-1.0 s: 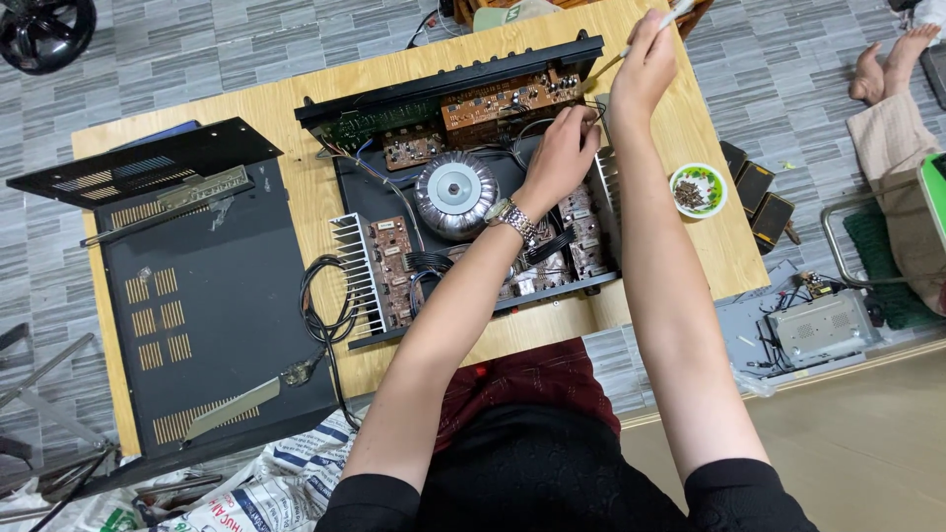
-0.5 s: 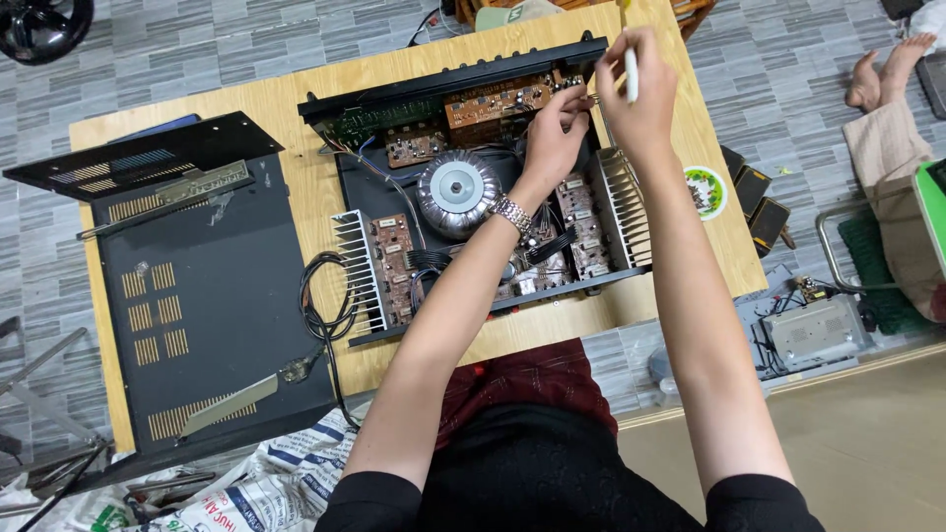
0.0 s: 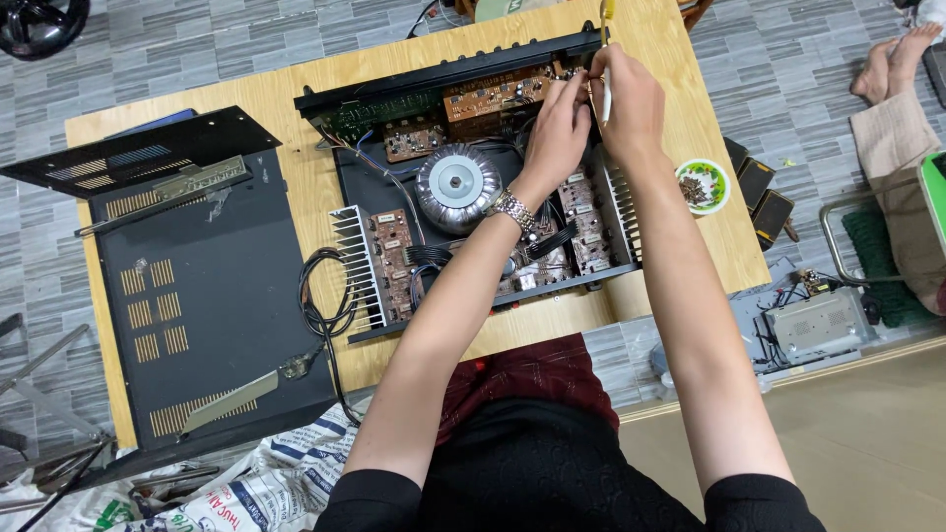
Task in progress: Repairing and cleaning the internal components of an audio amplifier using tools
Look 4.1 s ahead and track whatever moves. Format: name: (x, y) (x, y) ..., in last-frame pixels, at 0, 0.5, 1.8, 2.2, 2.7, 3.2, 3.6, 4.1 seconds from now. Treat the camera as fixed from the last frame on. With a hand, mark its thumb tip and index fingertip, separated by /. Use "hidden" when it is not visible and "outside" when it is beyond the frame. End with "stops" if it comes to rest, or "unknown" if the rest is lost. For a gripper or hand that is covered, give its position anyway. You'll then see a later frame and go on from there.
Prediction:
small white-handled brush: (606, 66) (601, 76) (609, 68) (609, 68) (620, 58) (627, 56) (629, 54) (618, 60)
left hand: (584, 106)/(582, 70) (577, 120)/(585, 72) (574, 117)/(574, 65) (574, 117)/(574, 67) (576, 125)/(583, 76) (574, 123)/(587, 89) (577, 123)/(589, 95) (586, 137)/(600, 114)
right hand: (605, 80)/(599, 72) (602, 81)/(596, 72) (601, 82)/(596, 70) (607, 77)/(600, 68) (605, 55)/(611, 54) (613, 47)/(617, 54) (618, 45)/(618, 52) (611, 53)/(605, 46)

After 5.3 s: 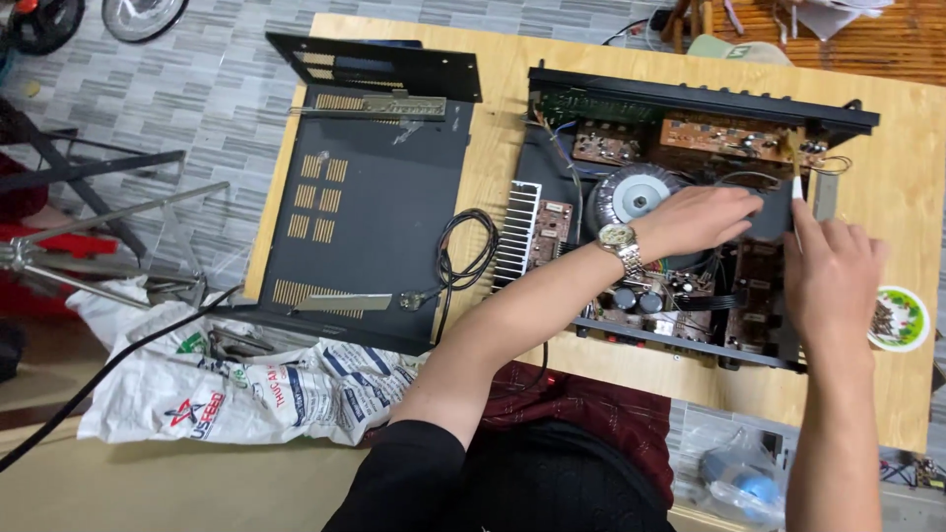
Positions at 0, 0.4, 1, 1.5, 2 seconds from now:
small white-handled brush: (797, 185) (785, 184) (785, 196) stops
left hand: (746, 229)/(743, 219) (745, 224)/(747, 214) (747, 219)/(742, 216) (743, 218)/(753, 209) (727, 190)/(732, 181)
right hand: (788, 233)/(797, 200) (774, 232)/(786, 193) stops

